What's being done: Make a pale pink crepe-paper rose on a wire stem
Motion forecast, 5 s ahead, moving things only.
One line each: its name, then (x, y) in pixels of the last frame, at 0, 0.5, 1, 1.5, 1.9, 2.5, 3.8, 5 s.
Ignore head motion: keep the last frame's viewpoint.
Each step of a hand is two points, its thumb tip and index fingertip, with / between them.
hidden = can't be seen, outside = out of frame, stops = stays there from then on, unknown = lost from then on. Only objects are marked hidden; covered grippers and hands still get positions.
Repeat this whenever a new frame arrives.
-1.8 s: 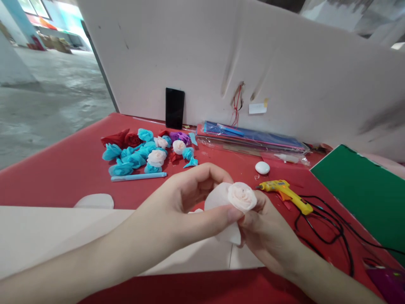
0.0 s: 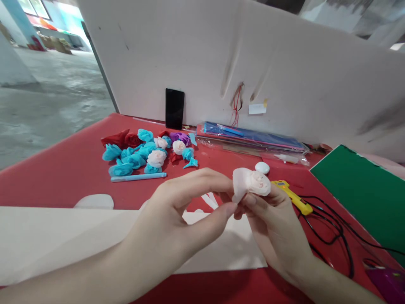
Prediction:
pale pink crepe-paper rose on wire stem: (254, 183) (255, 175) (250, 184) (247, 184) (242, 180) (252, 187) (251, 196) (263, 210)
left hand: (228, 203)/(241, 213) (219, 201)/(253, 207) (215, 193)/(238, 204) (212, 189)/(237, 202) (219, 189)/(233, 199) (233, 202)/(240, 214) (234, 204)/(237, 208) (257, 206)/(247, 207)
right hand: (239, 194)/(247, 198) (237, 184)/(242, 185) (233, 194)/(236, 202) (232, 196)/(234, 196) (230, 196)/(234, 194) (233, 201)/(239, 202) (222, 210)/(236, 203) (231, 227)/(258, 219)

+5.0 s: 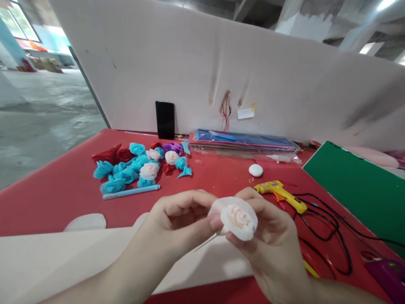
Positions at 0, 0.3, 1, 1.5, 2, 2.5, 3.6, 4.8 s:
pale pink crepe-paper rose on wire stem: (239, 218) (234, 213) (228, 201) (229, 206) (227, 209) (227, 209) (228, 198) (225, 189)
left hand: (235, 214)/(227, 216) (226, 214)/(226, 216) (224, 208)/(220, 205) (230, 207)/(224, 220) (226, 212)/(218, 220) (219, 208)/(219, 214) (213, 210)/(222, 213) (194, 200)/(212, 218)
right hand: (208, 237)/(232, 228) (205, 232)/(225, 218) (212, 210)/(217, 208) (215, 214)/(219, 216) (217, 221)/(227, 208) (210, 222)/(219, 210) (209, 207)/(217, 198) (215, 195)/(220, 201)

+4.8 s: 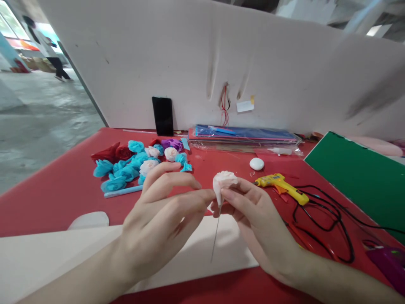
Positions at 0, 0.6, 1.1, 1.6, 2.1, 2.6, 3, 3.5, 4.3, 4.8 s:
pale pink crepe-paper rose on wire stem: (225, 182) (218, 195) (211, 216) (207, 218) (208, 217) (227, 222) (236, 233) (233, 246) (228, 282) (225, 284)
left hand: (194, 194)/(212, 212) (211, 204)/(213, 170) (212, 222)/(226, 178) (215, 228)/(229, 182) (206, 222)/(219, 183) (216, 220)/(217, 214) (211, 208)/(215, 228) (209, 223)/(212, 243) (229, 258)/(215, 278) (216, 256)/(212, 271)
right hand: (215, 188)/(219, 194) (221, 200)/(222, 209) (222, 225)/(220, 218) (216, 230)/(223, 222) (207, 298)/(230, 234) (225, 225)/(241, 217) (226, 224)/(230, 219) (224, 236)/(228, 228) (223, 259)/(224, 262) (224, 261)/(225, 271)

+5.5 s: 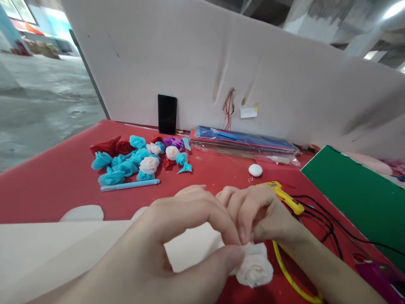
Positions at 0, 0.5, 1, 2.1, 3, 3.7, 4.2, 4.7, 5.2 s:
pale pink crepe-paper rose on wire stem: (254, 267) (243, 277) (246, 273) (230, 197) (230, 200) (229, 213) (232, 222) (236, 236) (244, 248)
left hand: (230, 240)/(239, 263) (220, 242)/(223, 267) (223, 252)/(228, 269) (220, 194)/(218, 216) (190, 204)/(208, 217) (210, 215)/(208, 238) (199, 212)/(200, 228) (204, 215)/(202, 231) (215, 231)/(222, 255)
right hand: (248, 253)/(246, 242) (246, 260)/(240, 269) (256, 250)/(250, 270) (224, 208)/(226, 208) (226, 212)/(227, 222) (222, 224)/(221, 232) (224, 241)/(225, 239) (227, 248)/(217, 232) (241, 232)/(243, 234)

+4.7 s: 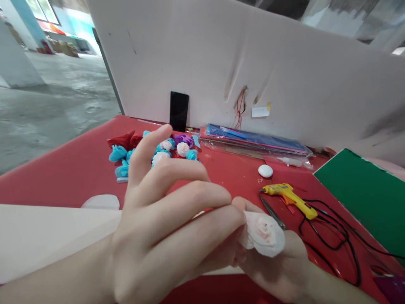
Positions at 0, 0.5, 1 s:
pale pink crepe-paper rose on wire stem: (264, 233) (272, 246) (275, 266)
left hand: (228, 210)/(230, 225) (239, 227)/(249, 251) (250, 257)/(264, 268)
right hand: (255, 244)/(241, 227) (267, 230)/(271, 231) (276, 256)/(273, 264)

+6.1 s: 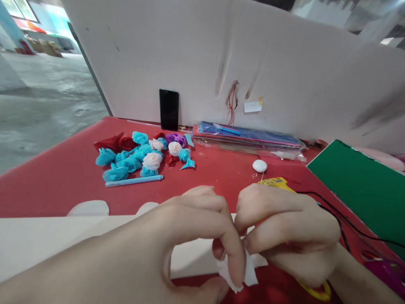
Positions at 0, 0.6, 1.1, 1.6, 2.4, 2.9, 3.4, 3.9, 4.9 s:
pale pink crepe-paper rose on wire stem: (240, 269) (240, 268) (252, 272) (257, 270) (261, 184) (250, 196) (248, 209) (248, 212) (249, 242)
left hand: (212, 267)/(233, 294) (213, 257)/(243, 288) unknown
right hand: (242, 234)/(249, 266) (242, 236)/(248, 264) (287, 265)/(266, 277) (280, 281)/(260, 276) (256, 191)/(253, 194) (244, 200)/(249, 201) (234, 211)/(252, 210) (235, 210)/(255, 212) (261, 227)/(247, 236)

